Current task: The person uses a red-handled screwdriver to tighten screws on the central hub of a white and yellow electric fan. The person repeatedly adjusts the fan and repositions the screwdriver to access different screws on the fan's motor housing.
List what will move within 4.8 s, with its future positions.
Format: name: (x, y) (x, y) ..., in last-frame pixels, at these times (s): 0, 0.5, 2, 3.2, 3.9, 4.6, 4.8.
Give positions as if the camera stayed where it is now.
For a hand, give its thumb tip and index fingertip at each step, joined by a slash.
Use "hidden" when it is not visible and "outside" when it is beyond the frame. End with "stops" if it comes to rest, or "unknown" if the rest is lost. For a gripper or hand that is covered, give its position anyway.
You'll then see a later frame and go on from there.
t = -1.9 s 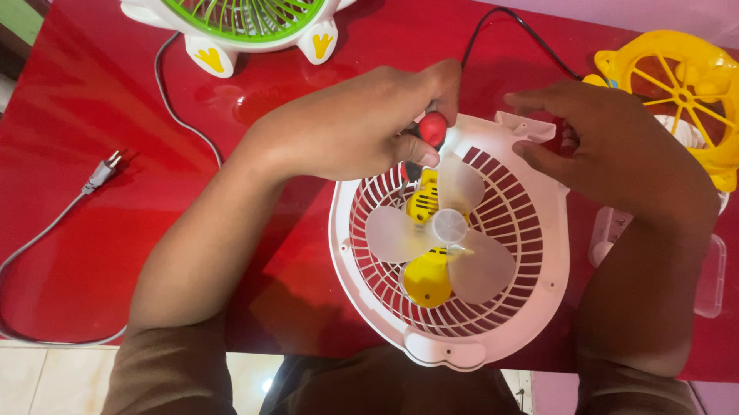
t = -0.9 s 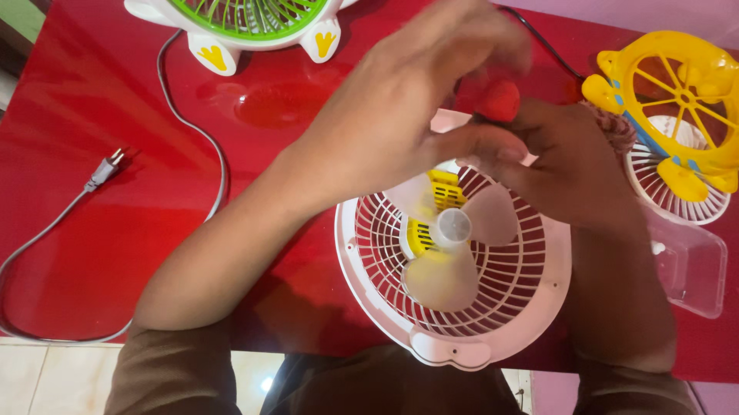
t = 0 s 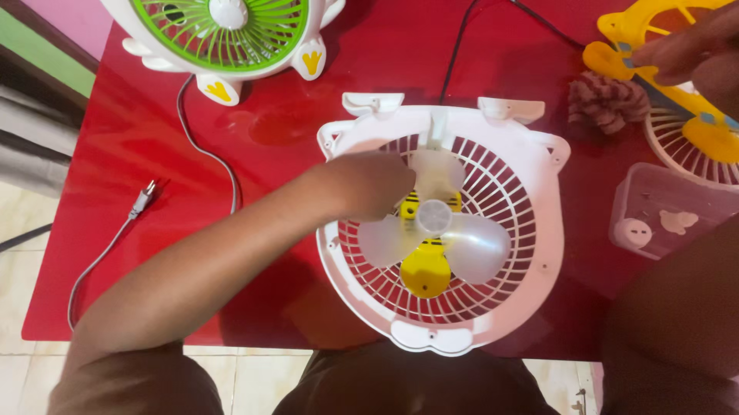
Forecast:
red and black screwdriver: hidden hidden (485, 81) (495, 92) (513, 80) (414, 179) (427, 169)
white fan housing with yellow motor and clear blades: (439, 226) (439, 226) (451, 211) (470, 205) (457, 207) (461, 215) (462, 215)
left hand: (380, 197)/(387, 197) (365, 225)/(381, 219) (377, 213)/(371, 167) (373, 216)/(390, 194) (353, 181)/(400, 182) (366, 193)/(403, 180) (366, 191)/(403, 180)
right hand: (631, 91)/(627, 93) (629, 92)/(626, 99) (480, 131)/(503, 109) (489, 127)/(496, 113) (455, 130)/(452, 122) (407, 210)/(399, 183) (410, 196)/(402, 172)

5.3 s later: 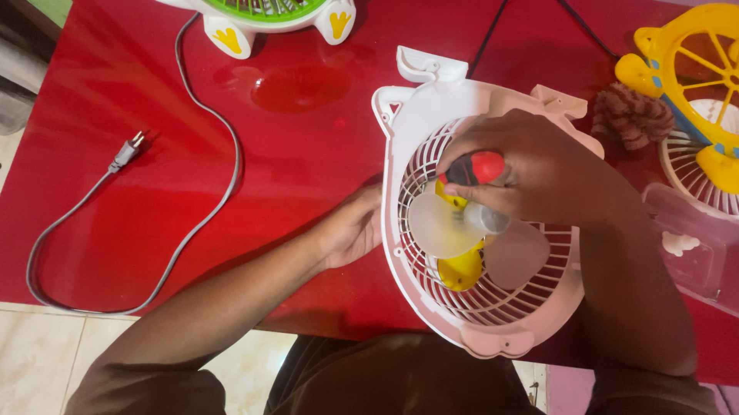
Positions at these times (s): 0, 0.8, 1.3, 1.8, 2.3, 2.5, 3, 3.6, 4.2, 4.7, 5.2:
red and black screwdriver: (464, 171) (462, 165) (456, 168) (481, 150) (469, 147) (473, 150) (459, 174) (450, 188) (470, 221) (446, 219) (435, 227)
left hand: (390, 182)/(425, 176) (387, 184)/(415, 172) (388, 185)/(415, 170) (387, 187)/(411, 168) (393, 198)/(407, 164) (392, 196)/(408, 165) (390, 193)/(411, 165) (388, 190)/(409, 161) (385, 188)/(406, 159) stops
right hand: (453, 196)/(448, 177) (447, 194)/(442, 171) (441, 197)/(438, 180) (457, 176)/(456, 154) (447, 187)/(446, 167) (454, 182)/(452, 163) (440, 209)/(437, 188) (440, 215)/(430, 190) (465, 248)/(448, 229) (435, 243)/(427, 223) (453, 242)/(415, 225)

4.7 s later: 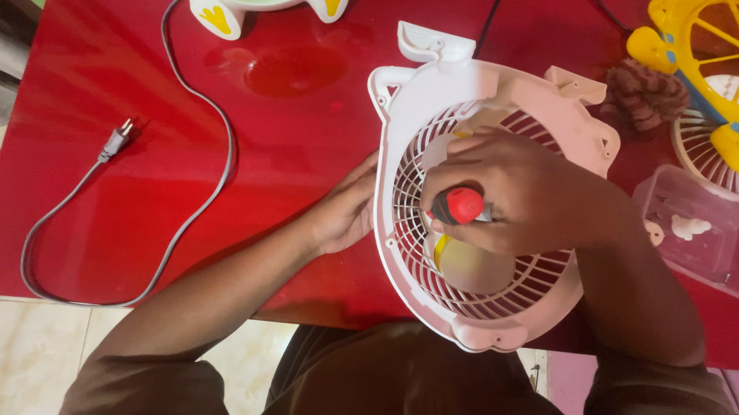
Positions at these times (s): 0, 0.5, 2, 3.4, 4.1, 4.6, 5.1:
red and black screwdriver: (450, 207) (439, 216) (566, 49) (676, 17) outside (676, 101) (712, 97)
white fan housing with yellow motor and clear blades: (486, 203) (483, 201) (486, 195) (492, 223) stops
small metal screw: hidden hidden hidden (471, 119) (506, 117) (524, 161) (518, 129)
left hand: (386, 171)/(408, 143) (383, 168)/(409, 144) (376, 180)/(409, 146) (469, 125)/(483, 107) (481, 119)/(503, 103) (504, 156)/(513, 143) (497, 126)/(498, 109)
right hand: (438, 233)/(430, 211) (458, 231)/(418, 213) (547, 93)/(567, 78) (611, 38)/(627, 38) (674, 95)/(699, 68) (559, 151)/(574, 126) (593, 151)/(597, 139)

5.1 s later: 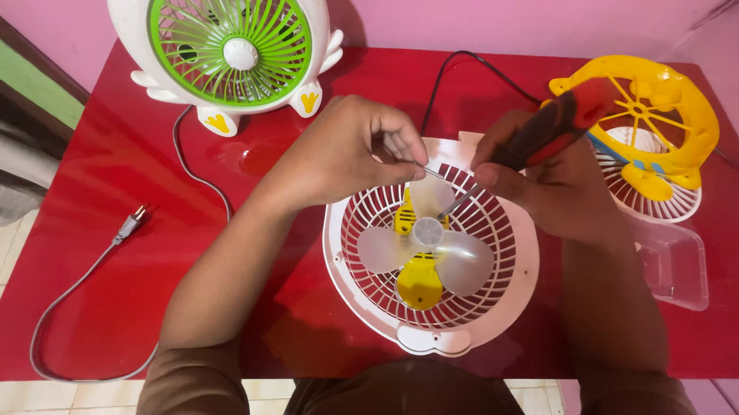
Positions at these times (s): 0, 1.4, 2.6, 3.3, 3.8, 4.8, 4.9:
red and black screwdriver: (533, 138) (614, 118) (553, 127) (446, 155) (444, 158) (437, 168) (435, 166)
left hand: (420, 174)/(418, 163) (436, 177)/(444, 161) (424, 185)/(429, 174) (403, 223)/(406, 202) (402, 226)/(407, 207) (449, 174)/(441, 135) (456, 175)/(446, 133)
right hand: (477, 180)/(482, 173) (570, 137)/(567, 124) (491, 163)/(507, 134) (427, 197)/(428, 175) (423, 200)/(425, 186) (420, 213)/(427, 188) (418, 215)/(425, 187)

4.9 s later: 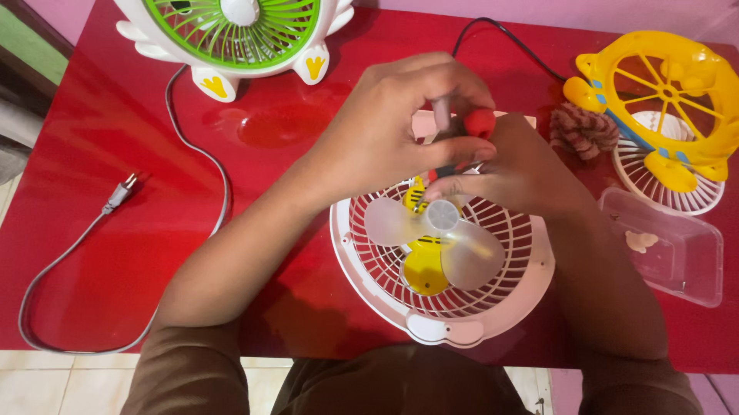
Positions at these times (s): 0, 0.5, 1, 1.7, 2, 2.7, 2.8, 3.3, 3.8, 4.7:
red and black screwdriver: (457, 145) (444, 157) (438, 166) (425, 163) (443, 164) (449, 175) (445, 163) (431, 158) (444, 157) (441, 164)
left hand: (483, 156)/(477, 108) (466, 165)/(471, 134) (462, 165)/(467, 130) (456, 155)/(403, 117) (463, 169)/(469, 137) (445, 185)/(496, 160) (463, 179)/(485, 154) (449, 161)/(463, 123) (494, 176)/(442, 118) (436, 157)/(470, 135)
right hand: (433, 198)/(441, 167) (440, 196)/(432, 152) (443, 239)/(435, 184) (431, 200)/(420, 171) (439, 196)/(428, 155) (434, 208)/(426, 161) (436, 207)/(437, 167) (430, 196)/(424, 157) (436, 200)/(434, 174) (439, 197)/(430, 161)

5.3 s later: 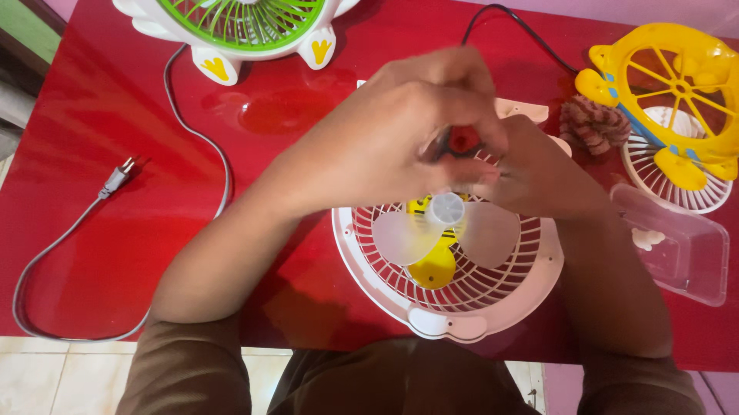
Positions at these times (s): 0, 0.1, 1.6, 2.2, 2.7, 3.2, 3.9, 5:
left hand: (477, 170)/(495, 138) (474, 163)/(488, 131) (466, 163)/(504, 139) (494, 148)/(514, 125) (486, 156)/(511, 136) (502, 155)/(527, 124) (489, 167)/(510, 133) (493, 173)/(484, 134)
right hand: (453, 191)/(439, 150) (443, 196)/(441, 141) (446, 194)/(432, 123) (446, 192)/(441, 153) (447, 191)/(439, 139) (445, 195)/(428, 113) (441, 192)/(436, 136) (441, 191)/(440, 152)

